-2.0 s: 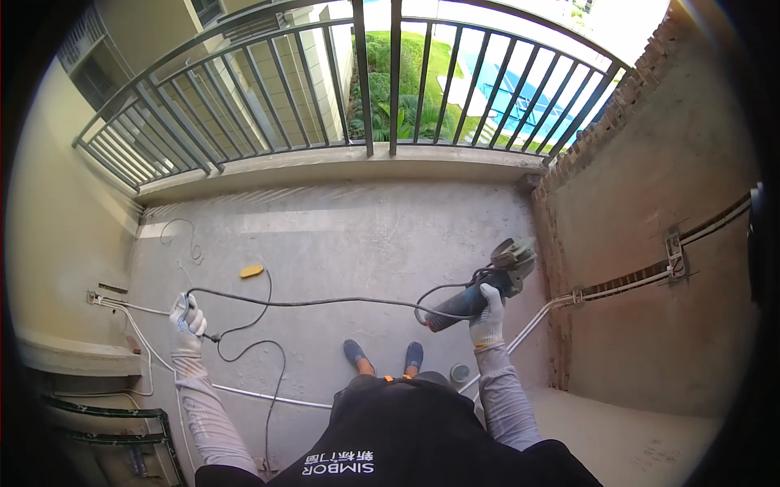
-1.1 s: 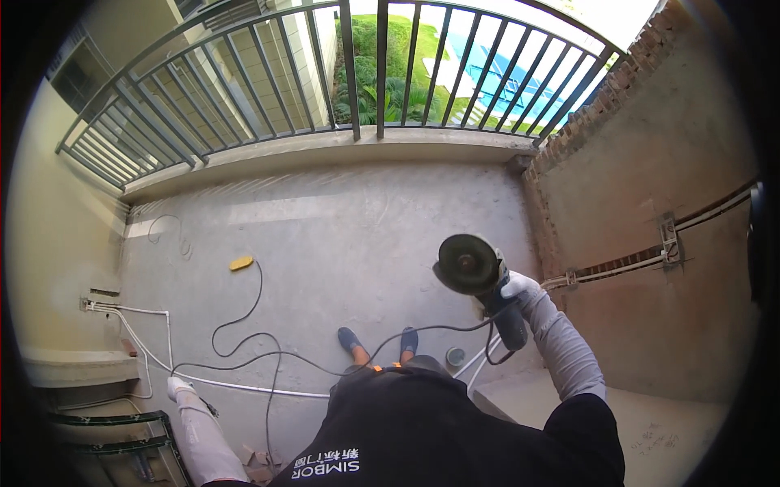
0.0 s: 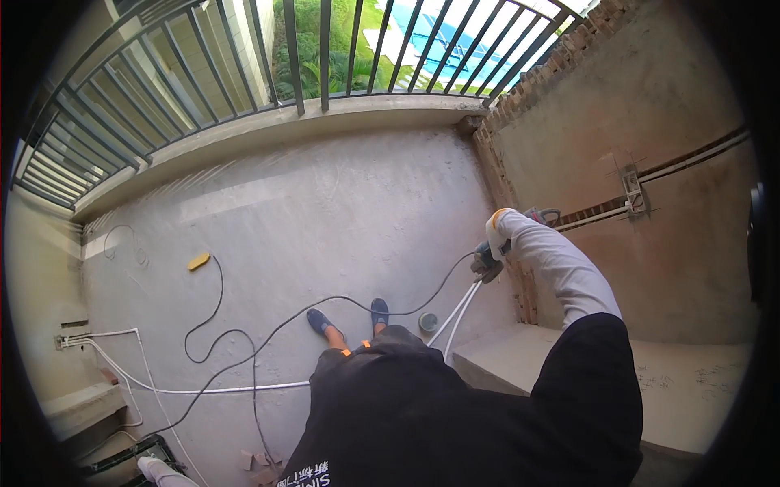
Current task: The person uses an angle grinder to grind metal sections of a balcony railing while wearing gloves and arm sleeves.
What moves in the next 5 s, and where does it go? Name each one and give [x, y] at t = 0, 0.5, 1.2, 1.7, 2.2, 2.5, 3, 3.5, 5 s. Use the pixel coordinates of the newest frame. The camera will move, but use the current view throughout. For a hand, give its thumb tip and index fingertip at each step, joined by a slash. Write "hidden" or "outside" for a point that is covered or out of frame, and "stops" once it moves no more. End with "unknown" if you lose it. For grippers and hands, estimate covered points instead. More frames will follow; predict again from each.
blue and grey corded angle grinder: [494, 252] [425, 221] [235, 215] [192, 163] [224, 135] [211, 175] [218, 205] [187, 200] [201, 201]
left hand: [137, 445]/[142, 445] [212, 394]/[216, 398] [193, 239]/[195, 245] [155, 219]/[157, 215] [154, 188]/[163, 182] [176, 177]/[180, 171] [207, 228]/[208, 230] [195, 253]/[201, 268] [198, 263]/[203, 268]
right hand: [503, 258]/[506, 250] [421, 219]/[410, 214] [222, 214]/[221, 225] [175, 162]/[183, 170] [221, 137]/[225, 128] [209, 174]/[211, 168] [217, 208]/[216, 200] [189, 220]/[195, 223] [218, 208]/[222, 197]

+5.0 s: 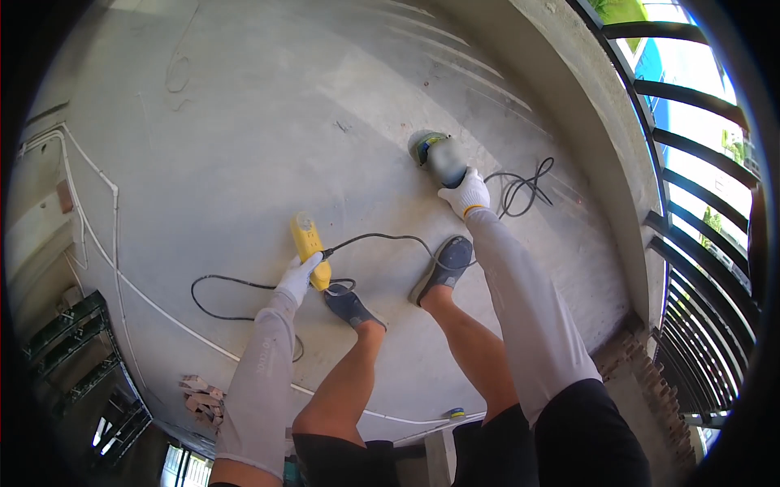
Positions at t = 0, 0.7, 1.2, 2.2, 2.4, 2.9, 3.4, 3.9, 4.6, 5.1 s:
blue and grey corded angle grinder: [448, 168] outside hidden hidden hidden hidden hidden hidden hidden hidden
left hand: [319, 254]/[320, 253] [346, 409]/[351, 307] unknown
right hand: [447, 186]/[469, 168] [427, 473]/[418, 418] unknown

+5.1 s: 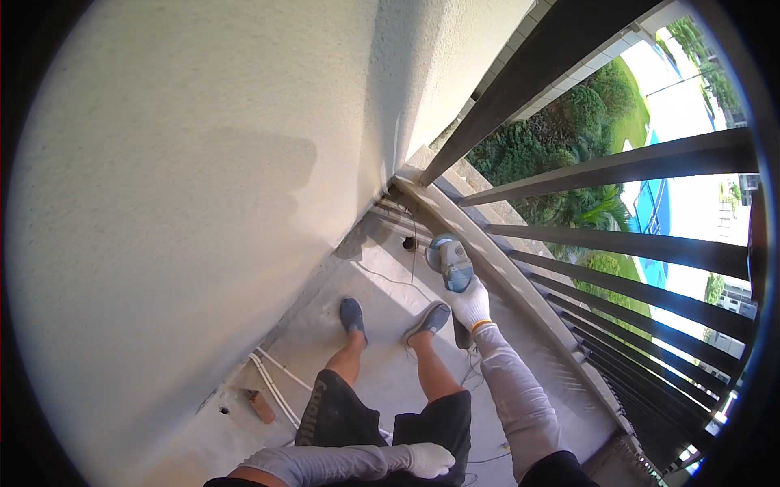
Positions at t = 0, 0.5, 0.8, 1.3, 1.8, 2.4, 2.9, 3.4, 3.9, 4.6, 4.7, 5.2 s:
blue and grey corded angle grinder: [456, 274] [443, 237] [439, 218] [442, 212] [440, 211] [437, 208] [438, 208] [435, 205] [432, 203] [423, 199] [420, 196] [418, 193]
left hand: [445, 471]/[439, 468] [435, 263]/[430, 272] [446, 215]/[444, 221] [452, 210]/[447, 216] [449, 207]/[440, 215] [447, 207]/[435, 213] [447, 206]/[439, 213] [444, 202]/[434, 208] [440, 199]/[434, 205] [432, 192]/[428, 199] [429, 189]/[428, 196] [426, 185]/[426, 190]
right hand: [448, 290]/[461, 279] [434, 250]/[449, 245] [433, 226]/[446, 225] [435, 222]/[447, 221] [430, 221]/[442, 220] [428, 218]/[440, 218] [424, 217]/[437, 217] [423, 212]/[432, 214] [419, 208]/[428, 212] [414, 203]/[419, 207] [412, 199]/[418, 204] [413, 194]/[417, 201]

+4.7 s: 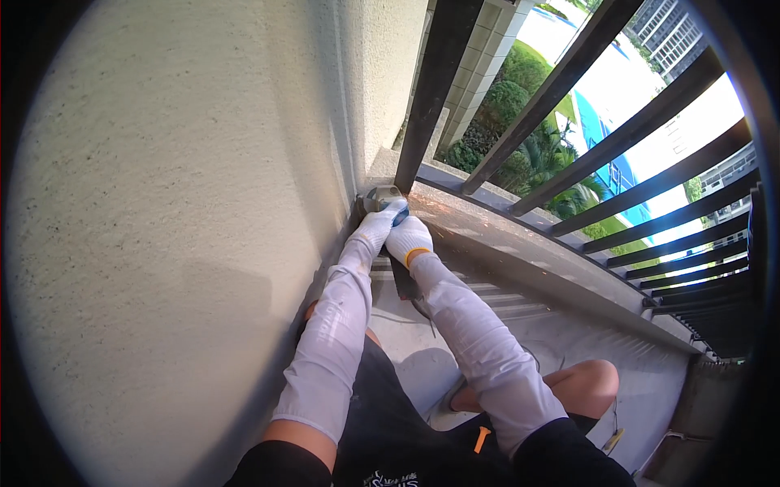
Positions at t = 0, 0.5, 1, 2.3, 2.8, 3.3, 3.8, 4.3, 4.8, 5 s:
blue and grey corded angle grinder: [394, 214] [389, 212] [386, 218] [407, 223] [437, 219] [442, 215] [436, 215] stops
left hand: [402, 200]/[403, 213] [395, 195]/[396, 207] [391, 196]/[391, 210] [407, 202]/[405, 218] [444, 203]/[426, 223] [452, 203]/[429, 221] [447, 205]/[437, 219] [449, 205]/[445, 218] stops
right hand: [385, 220]/[395, 227] [383, 214]/[391, 224] [370, 225]/[373, 228] [396, 238]/[400, 240] [429, 238]/[431, 232] [436, 239]/[441, 230] [426, 236]/[429, 231] [426, 232]/[431, 231] [422, 230]/[427, 231] [420, 228]/[426, 229]

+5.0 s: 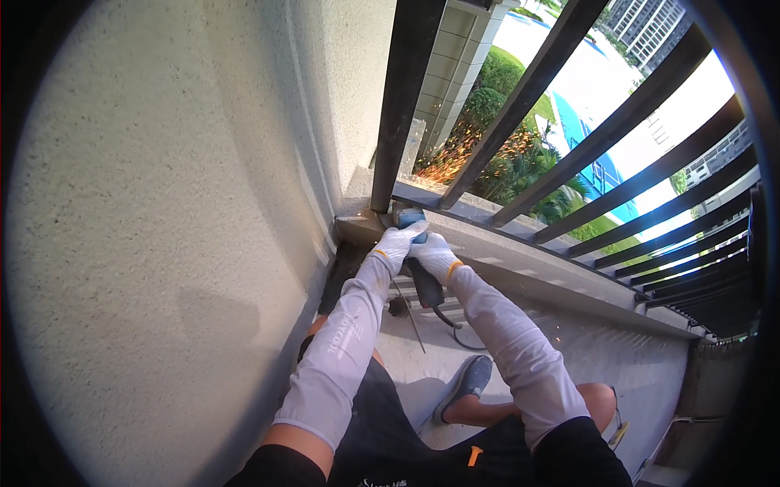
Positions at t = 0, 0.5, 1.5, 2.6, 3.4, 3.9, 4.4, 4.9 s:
blue and grey corded angle grinder: [414, 233] [412, 232] [418, 246] [499, 198] [553, 100] [533, 65] [452, 109] [436, 167]
left hand: [423, 220]/[423, 230] [421, 221]/[421, 230] [435, 249]/[411, 254] [497, 261]/[480, 246] [553, 148]/[526, 145] [534, 109]/[509, 101] [428, 134]/[402, 134] [413, 113]/[366, 118]
right hand: [400, 246]/[407, 246] [397, 245]/[404, 244] [412, 273]/[414, 265] [540, 216]/[518, 230] [570, 81]/[551, 86] [540, 39]/[520, 47] [462, 123]/[460, 109] [448, 186]/[436, 161]

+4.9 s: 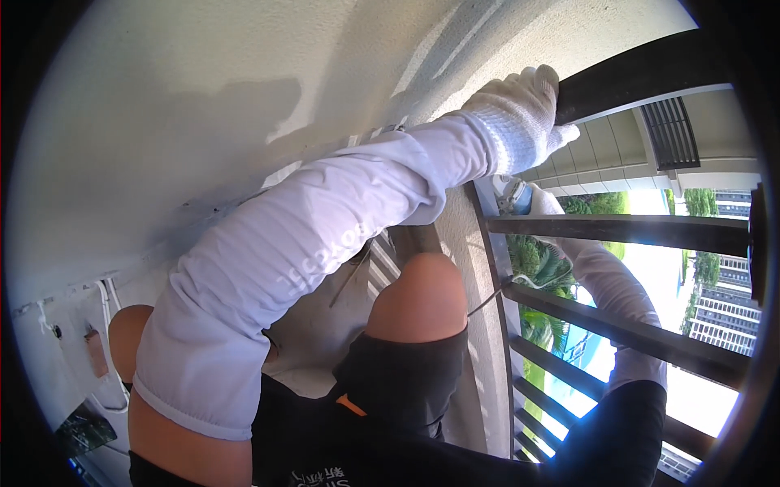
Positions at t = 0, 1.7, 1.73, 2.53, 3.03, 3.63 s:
blue and grey corded angle grinder: [518, 197] [502, 193] [500, 198] [498, 194] [503, 195] [496, 189]
left hand: [573, 131]/[533, 86] [538, 186]/[513, 152] [526, 206]/[505, 188] [489, 213]/[493, 221] [473, 200]/[489, 201] [468, 190]/[485, 185]
right hand: [508, 220]/[522, 194] [491, 221]/[504, 199] [488, 220]/[501, 197] [489, 219]/[500, 195] [493, 217]/[506, 194] [490, 216]/[503, 189]

